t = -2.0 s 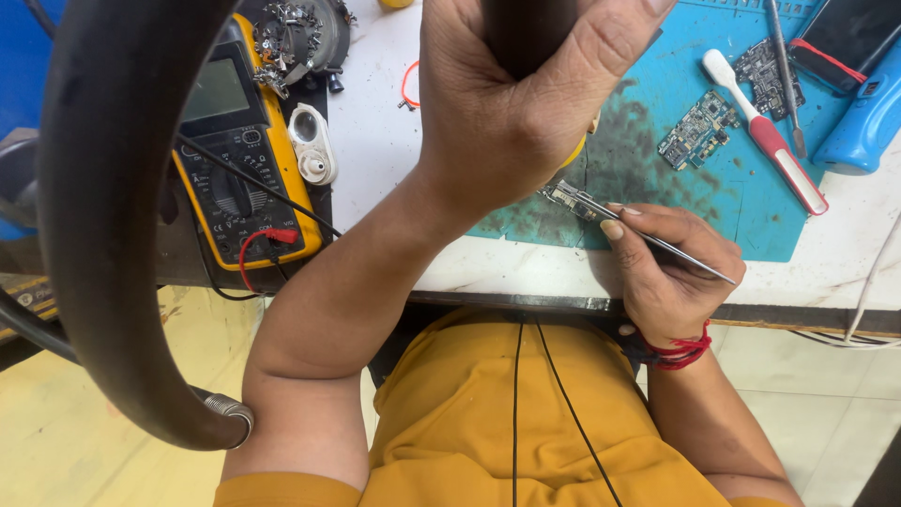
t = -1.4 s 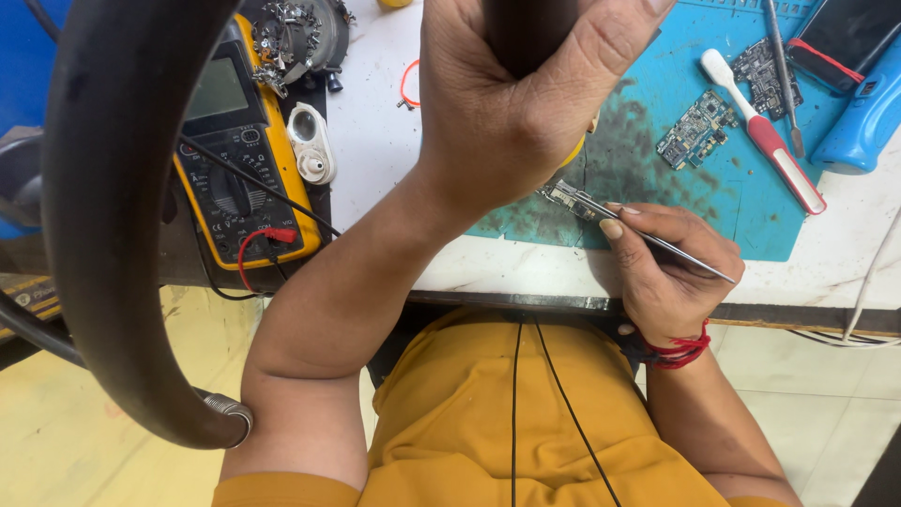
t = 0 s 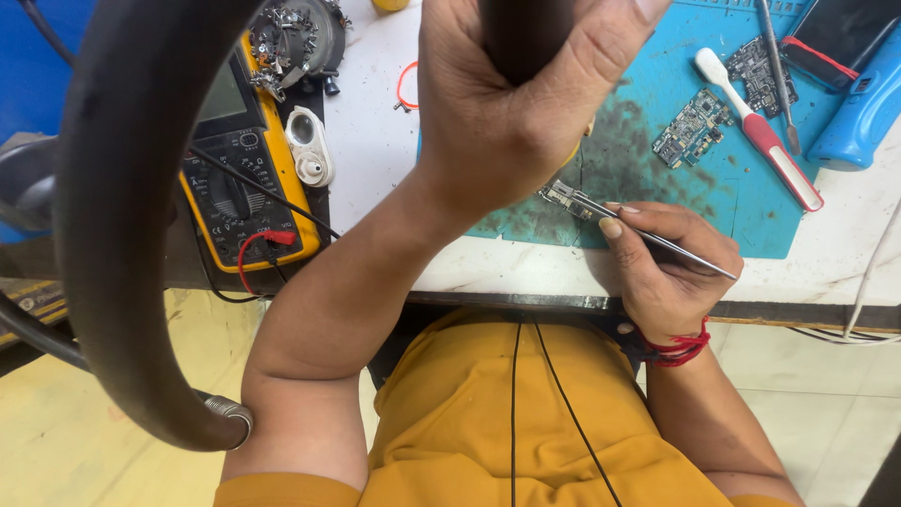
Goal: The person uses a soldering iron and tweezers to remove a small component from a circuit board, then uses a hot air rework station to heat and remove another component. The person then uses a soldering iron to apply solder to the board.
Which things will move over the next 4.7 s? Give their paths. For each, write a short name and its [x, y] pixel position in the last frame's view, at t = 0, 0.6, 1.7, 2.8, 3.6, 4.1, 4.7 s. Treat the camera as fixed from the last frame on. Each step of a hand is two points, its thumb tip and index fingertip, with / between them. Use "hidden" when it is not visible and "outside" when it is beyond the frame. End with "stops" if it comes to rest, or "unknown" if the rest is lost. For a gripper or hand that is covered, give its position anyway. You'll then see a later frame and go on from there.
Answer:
left hand: [642, 2]/[607, 86] outside/[596, 83] outside/[598, 84] outside/[590, 87] outside/[585, 90] outside/[580, 92] outside/[593, 84]

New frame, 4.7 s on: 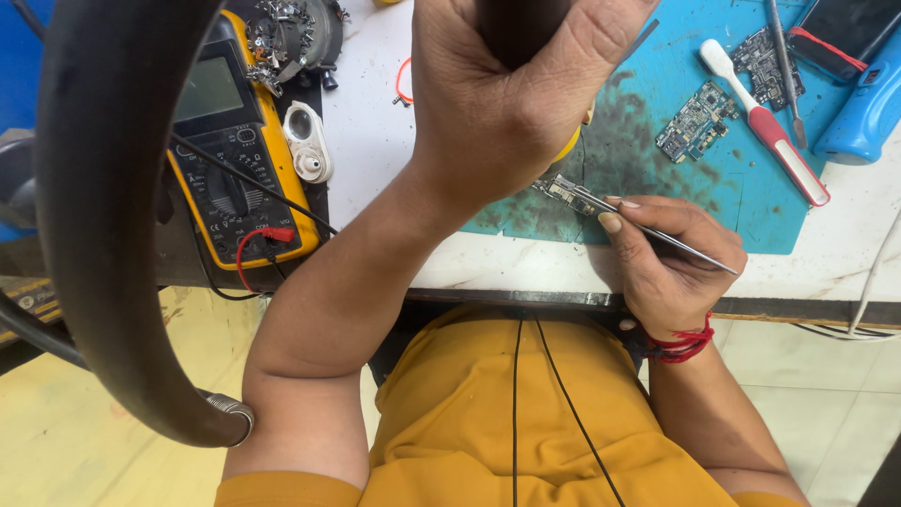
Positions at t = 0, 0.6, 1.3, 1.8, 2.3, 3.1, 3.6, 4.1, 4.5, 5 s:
left hand: outside/[592, 78] outside/[601, 78] outside/[605, 77] outside/[597, 83] outside/[603, 80] outside/[608, 73] outside/[625, 61] outside/[623, 65] outside/[619, 73] outside/[615, 71]

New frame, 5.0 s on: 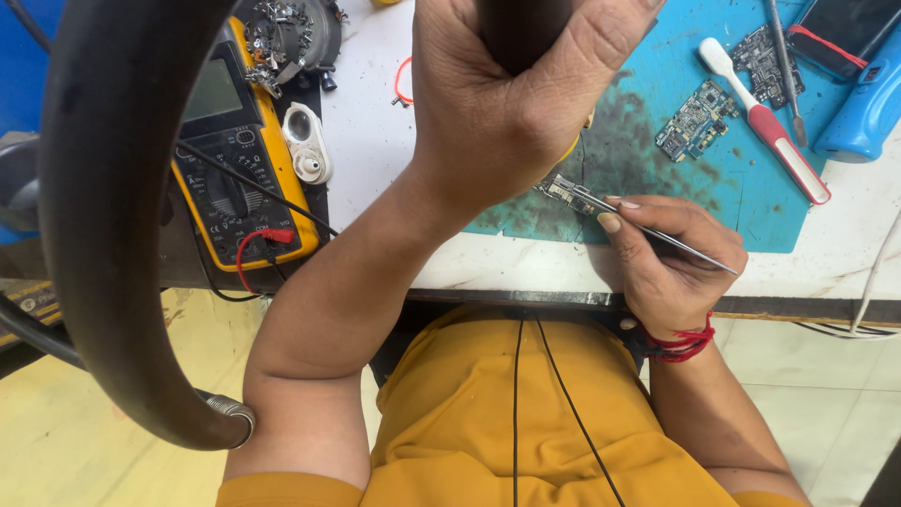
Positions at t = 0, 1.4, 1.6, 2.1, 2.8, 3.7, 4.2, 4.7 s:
black hot air gun with hose: [522, 34] [527, 38] [527, 38] [527, 39] [525, 40] [526, 40] [528, 43] [539, 48]
left hand: outside/[612, 69] [644, 5]/[617, 76] [645, 5]/[613, 80] [640, 7]/[611, 79] [640, 4]/[618, 69] outside/[597, 91] outside/[602, 92] [665, 19]/[625, 77]

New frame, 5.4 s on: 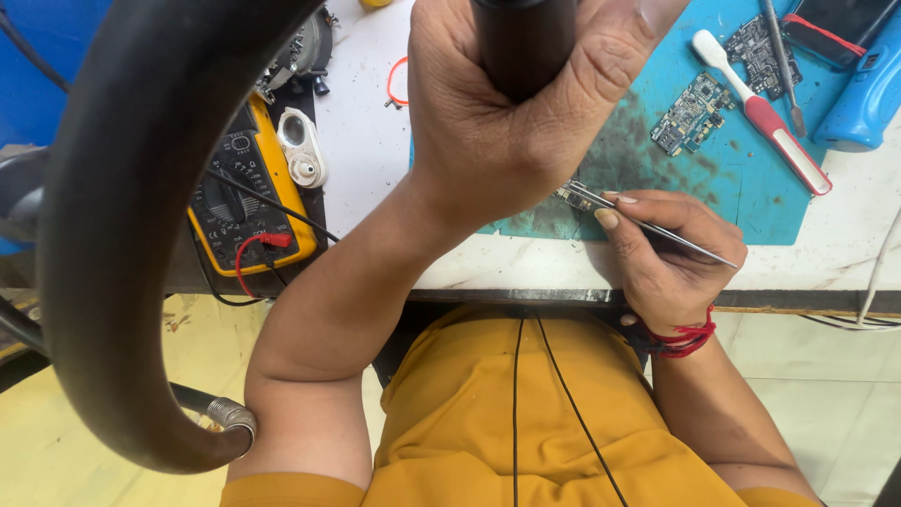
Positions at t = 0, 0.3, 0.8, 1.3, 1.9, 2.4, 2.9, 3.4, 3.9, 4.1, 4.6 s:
left hand: [643, 20]/[607, 77] [647, 14]/[610, 73] [646, 8]/[592, 88] [645, 10]/[612, 75] [644, 11]/[602, 85] [646, 10]/[613, 73] [644, 12]/[611, 74] [648, 11]/[619, 72] [648, 16]/[622, 70] [653, 16]/[628, 67] [672, 31]/[640, 89]

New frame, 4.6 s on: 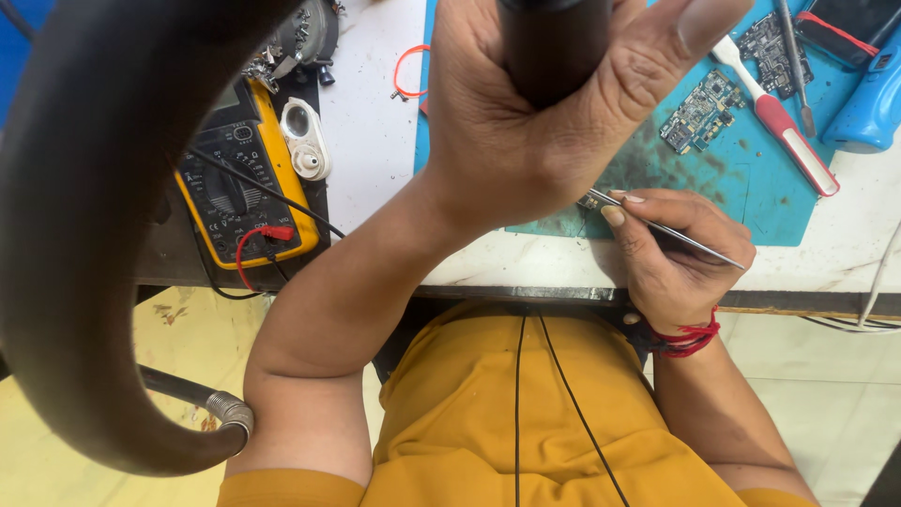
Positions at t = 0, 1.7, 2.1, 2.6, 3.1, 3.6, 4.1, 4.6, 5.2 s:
left hand: [701, 24]/[662, 84] [665, 1]/[637, 76] [661, 9]/[630, 77] [660, 14]/[636, 73] [657, 13]/[631, 75] [656, 14]/[627, 79] [665, 5]/[636, 72] [669, 2]/[633, 80] [664, 12]/[627, 83]

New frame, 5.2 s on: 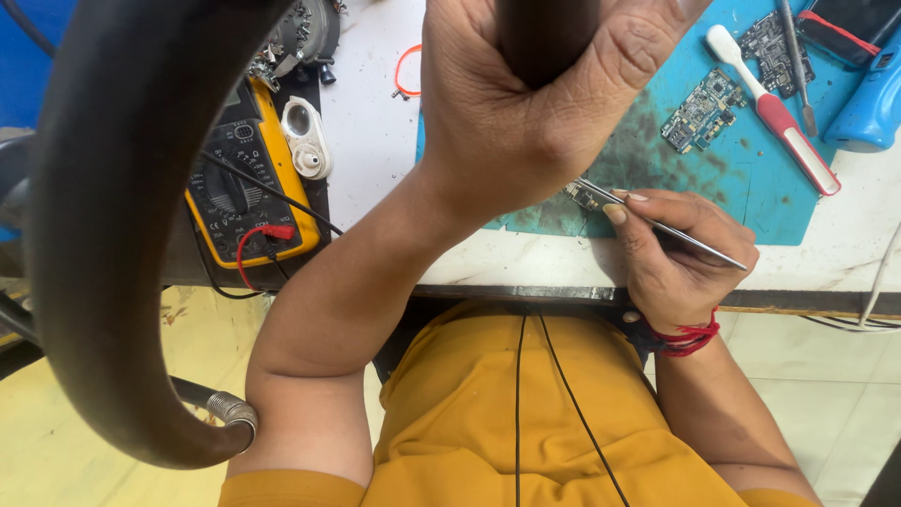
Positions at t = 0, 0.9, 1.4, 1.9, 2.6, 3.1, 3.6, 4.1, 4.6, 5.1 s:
black hot air gun with hose: [546, 39] [545, 35] [545, 35] [542, 35] [539, 36] [540, 37] [544, 37] [541, 36] [542, 37] [526, 33]
metal tweezers: [659, 224] [660, 222] [662, 223] [648, 233] [643, 237] [647, 234] [648, 233] [651, 231] [651, 231] [664, 222]
left hand: [667, 9]/[629, 81] outside/[639, 78] outside/[635, 77] outside/[630, 77] outside/[629, 81] outside/[627, 83] outside/[629, 85] outside/[637, 77] outside/[634, 81] outside/[604, 81]

